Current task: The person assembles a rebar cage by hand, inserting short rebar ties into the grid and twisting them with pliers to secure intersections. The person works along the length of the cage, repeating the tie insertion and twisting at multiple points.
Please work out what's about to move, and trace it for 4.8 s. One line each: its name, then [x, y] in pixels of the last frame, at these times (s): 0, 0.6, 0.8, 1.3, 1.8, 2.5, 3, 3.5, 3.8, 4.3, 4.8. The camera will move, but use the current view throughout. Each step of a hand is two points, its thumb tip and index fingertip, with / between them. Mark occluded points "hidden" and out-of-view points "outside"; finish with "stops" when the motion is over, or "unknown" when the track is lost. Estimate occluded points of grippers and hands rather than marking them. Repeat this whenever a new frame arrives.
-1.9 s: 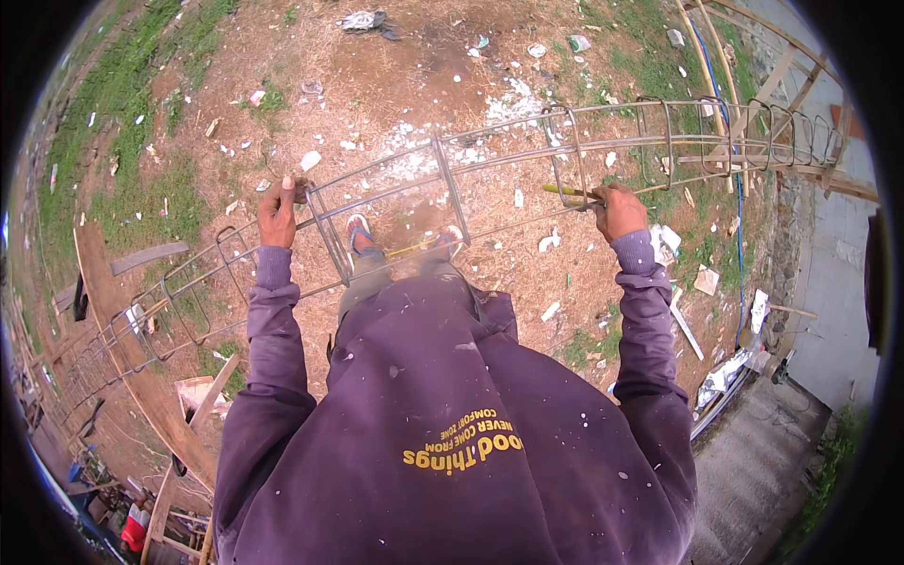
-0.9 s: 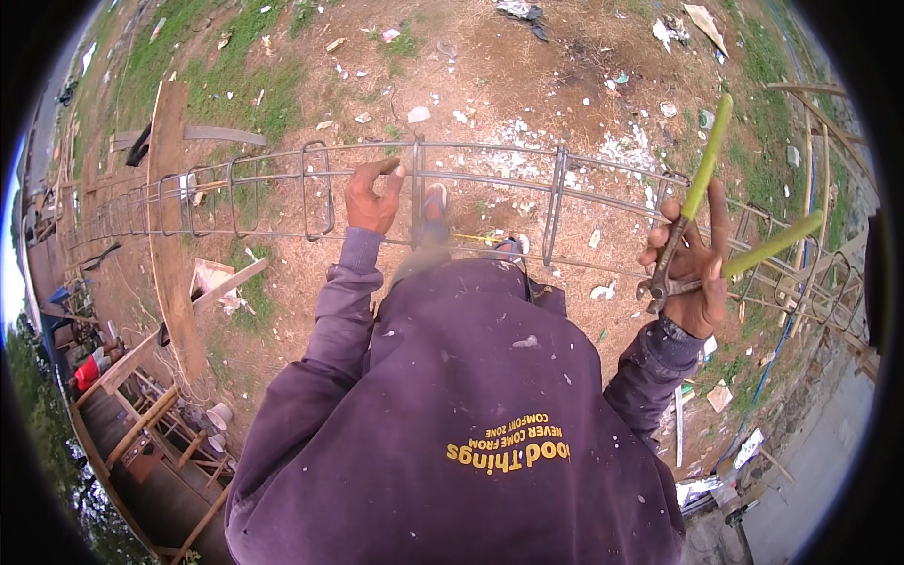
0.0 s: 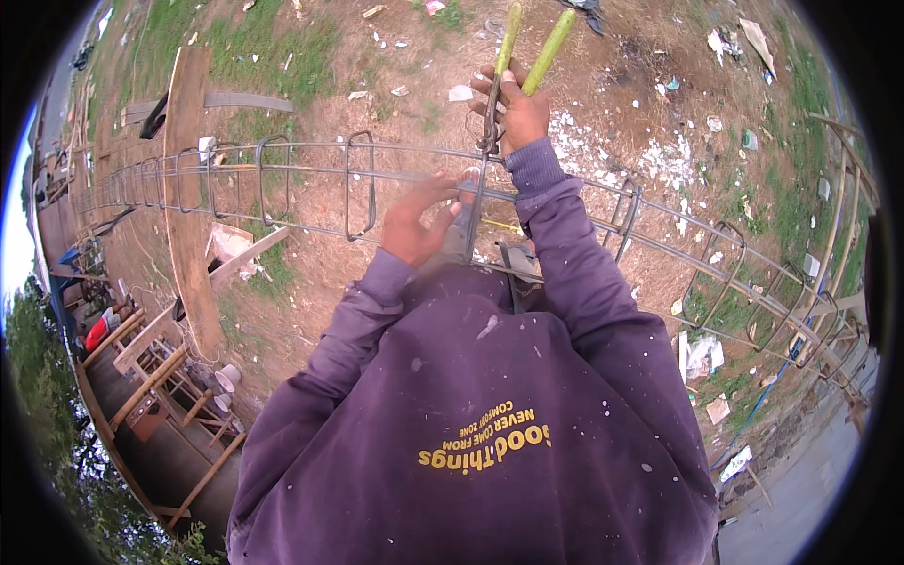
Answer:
pliers with yellow-green handles: [514, 78] [498, 45] [459, 99] [490, 131] [536, 138] [503, 99] [520, 84] [491, 98] [495, 79] [501, 48] [509, 73]
left hand: [454, 206]/[453, 192] [561, 17]/[519, 23] [527, 61]/[501, 92] [542, 82]/[529, 88] [599, 132]/[567, 123] [591, 30]/[539, 32] [583, 26]/[537, 24] [569, 30]/[545, 19] [580, 27]/[543, 22] [571, 24]/[535, 18] [586, 26]/[572, 20]
right hand: [505, 74]/[500, 61] [451, 99]/[477, 96] [436, 125]/[466, 121] [456, 155]/[459, 132] [459, 133]/[479, 114] [453, 97]/[467, 70] [480, 80]/[486, 59] [464, 96]/[462, 83] [454, 99]/[475, 68] [469, 80]/[488, 66] [460, 79]/[480, 72]

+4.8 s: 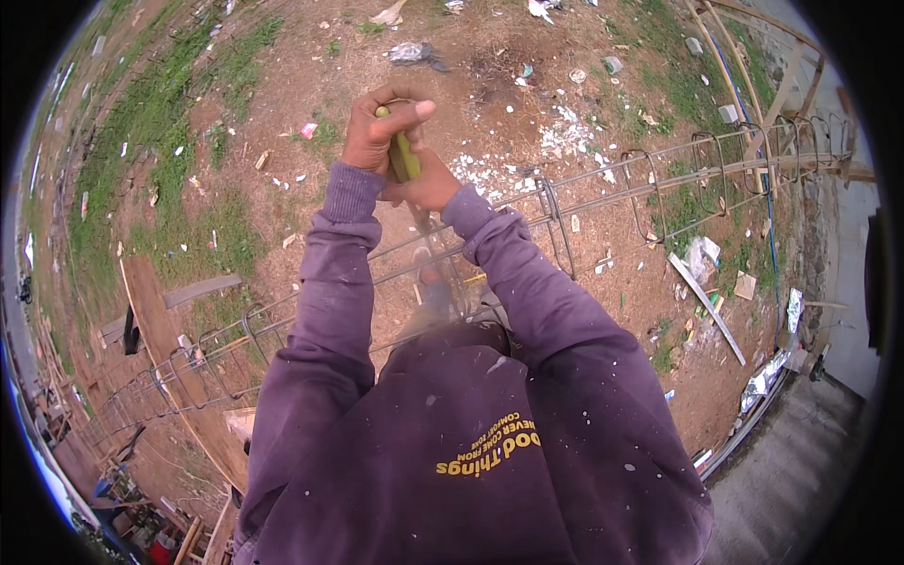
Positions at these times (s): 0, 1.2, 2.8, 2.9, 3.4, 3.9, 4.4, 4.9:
pliers with yellow-green handles: [404, 161] [538, 224] [726, 308] [735, 290] [807, 216] [809, 172] stops
left hand: [436, 94]/[424, 92] [585, 148]/[558, 119] [764, 218]/[762, 218] [775, 199]/[775, 197] [765, 167]/[759, 168] [778, 186]/[772, 183] [810, 194]/[806, 194] [809, 192]/[806, 196]
right hand: [372, 187]/[382, 171] [547, 239]/[529, 222] [731, 304]/[730, 299] [734, 291]/[733, 285] [809, 242]/[807, 225] [813, 173]/[817, 173] [808, 200]/[807, 192] [805, 220]/[799, 218]

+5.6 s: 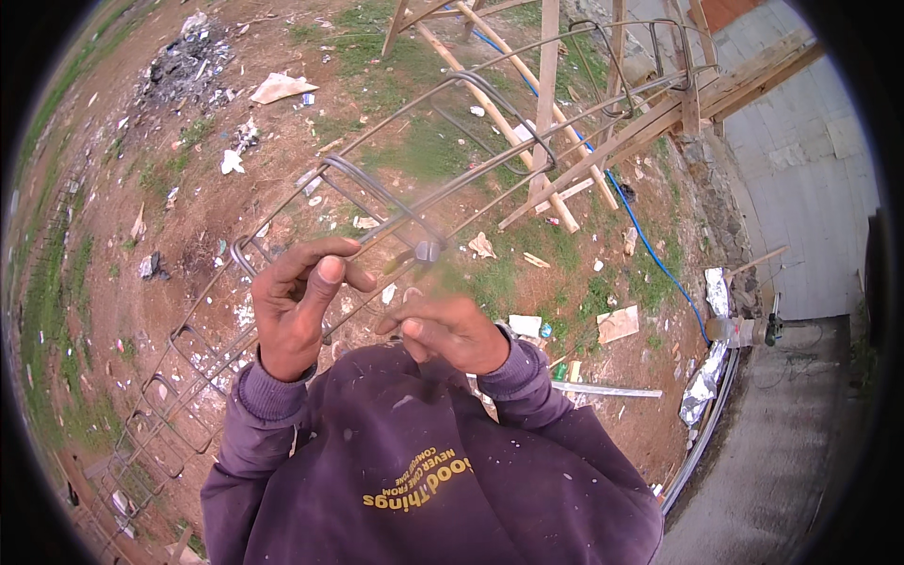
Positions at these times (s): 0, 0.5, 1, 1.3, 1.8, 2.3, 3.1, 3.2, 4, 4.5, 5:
rectangular rebar stirrup: [497, 124] [500, 121] [499, 124] [500, 134] [499, 137] [511, 125] [505, 122] [506, 124] [514, 121] [518, 132] [518, 132]
short thin tie wire: [388, 314] [624, 152] [553, 152] [562, 159] [572, 148] [534, 130] [484, 93] [483, 91] [495, 79] [494, 67] [481, 71]
left hand: [334, 266]/[348, 243] [505, 76]/[456, 69] [484, 88]/[476, 55] [476, 83]/[474, 62] [467, 88]/[465, 72] [463, 61]/[458, 57] [457, 78]/[457, 70] [458, 73]/[456, 69] [486, 73]/[485, 61] [481, 74]/[481, 68] [488, 91]/[482, 73]
right hand: [408, 323]/[389, 327] [638, 155]/[616, 146] [561, 151]/[559, 153] [568, 162]/[568, 165] [579, 151]/[577, 142] [552, 143]/[555, 138] [501, 121]/[505, 113] [501, 121]/[505, 112] [502, 115]/[508, 109] [506, 56]/[513, 49] [477, 74]/[473, 68]

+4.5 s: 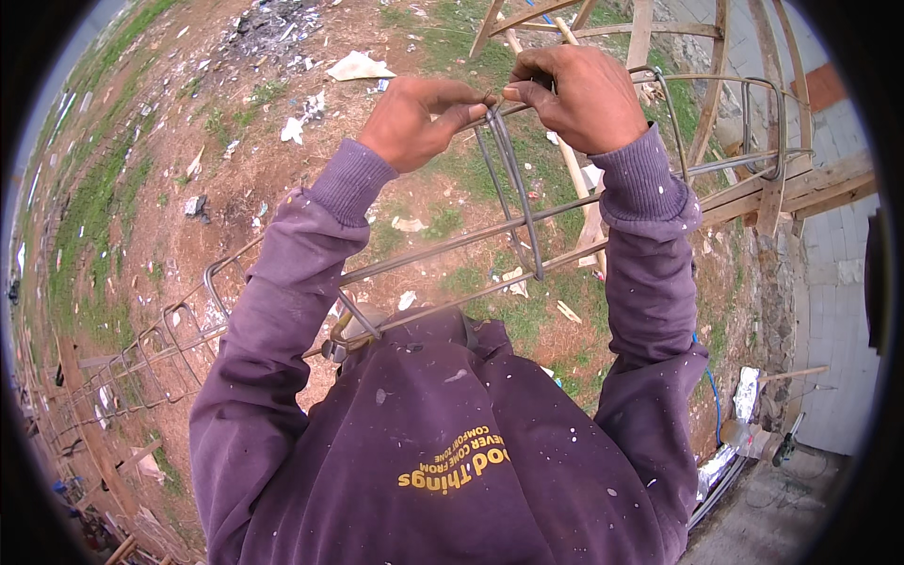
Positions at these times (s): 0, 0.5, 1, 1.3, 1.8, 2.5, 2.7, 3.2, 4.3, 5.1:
short thin tie wire: [497, 102] [486, 105] [480, 107] [483, 112] [485, 119] [490, 112] [483, 116] [482, 107] stops
left hand: [477, 110]/[483, 101] [479, 135]/[479, 109] [468, 133]/[475, 103] [471, 134]/[477, 106] [470, 133]/[483, 106] [478, 133]/[487, 109] [477, 130]/[485, 110] [482, 132]/[480, 114] [487, 130]/[465, 60] [487, 129]/[469, 64]
right hand: [511, 89]/[528, 80] [484, 108]/[489, 97] [494, 120]/[496, 116] [501, 127]/[504, 104] [515, 148]/[502, 135] [517, 129]/[508, 102] [505, 129]/[487, 115] [490, 104]/[479, 80] [498, 102]/[486, 83] [489, 101]/[498, 86]

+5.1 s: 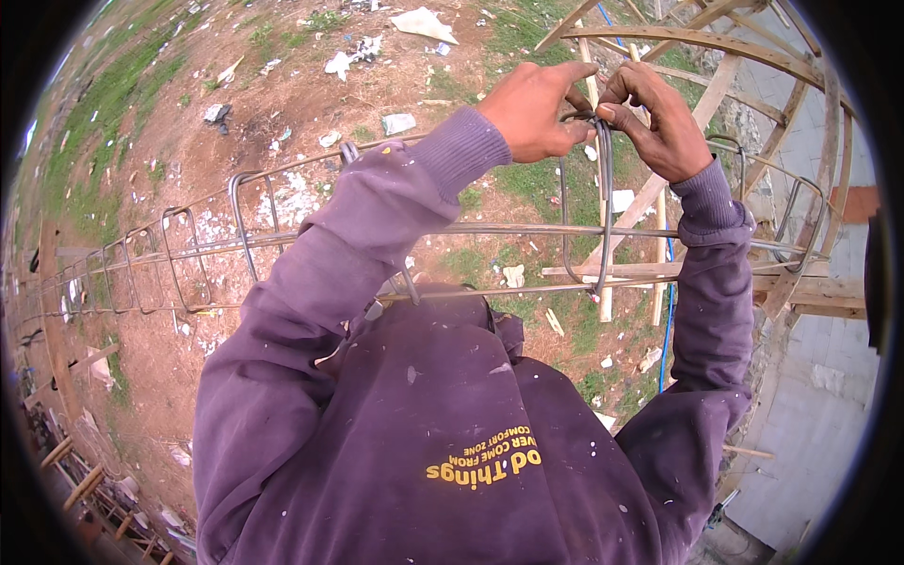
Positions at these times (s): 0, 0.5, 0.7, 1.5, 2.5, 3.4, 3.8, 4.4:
pliers with yellow-green handles: hidden hidden hidden [761, 196] [632, 50] [650, 72] [666, 93] [683, 166]
left hand: [588, 134]/[589, 66] [587, 135]/[586, 73] [584, 133]/[583, 77] [597, 120]/[594, 108] [592, 123]/[585, 69] unknown
right hand: [603, 110]/[614, 100] [361, 323]/[368, 286] [362, 321]/[358, 298] [763, 216]/[753, 149] [655, 34]/[661, 3] outside [625, 28]/[623, 19] [616, 103]/[624, 84]

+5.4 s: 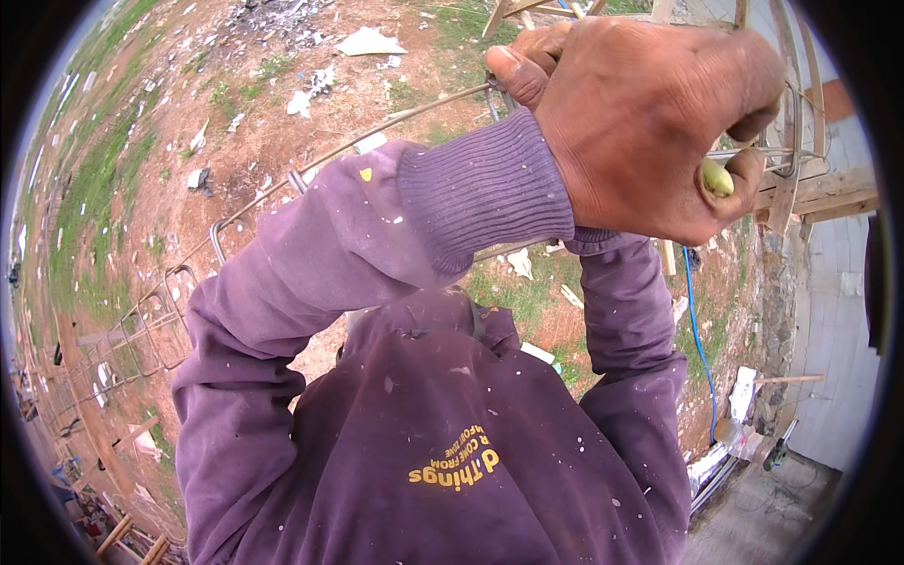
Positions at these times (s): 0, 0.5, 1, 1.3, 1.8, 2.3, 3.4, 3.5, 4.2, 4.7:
pliers with yellow-green handles: [621, 127] [494, 5] [489, 2] outside outside outside [593, 72] [599, 67] [663, 161] [531, 180]
right hand: [470, 57]/[499, 33] outside outside outside [463, 0]/[470, 5] outside/[462, 2] [630, 114]/[640, 91] [644, 119]/[647, 91] [749, 212]/[733, 170] [583, 144]/[593, 126]

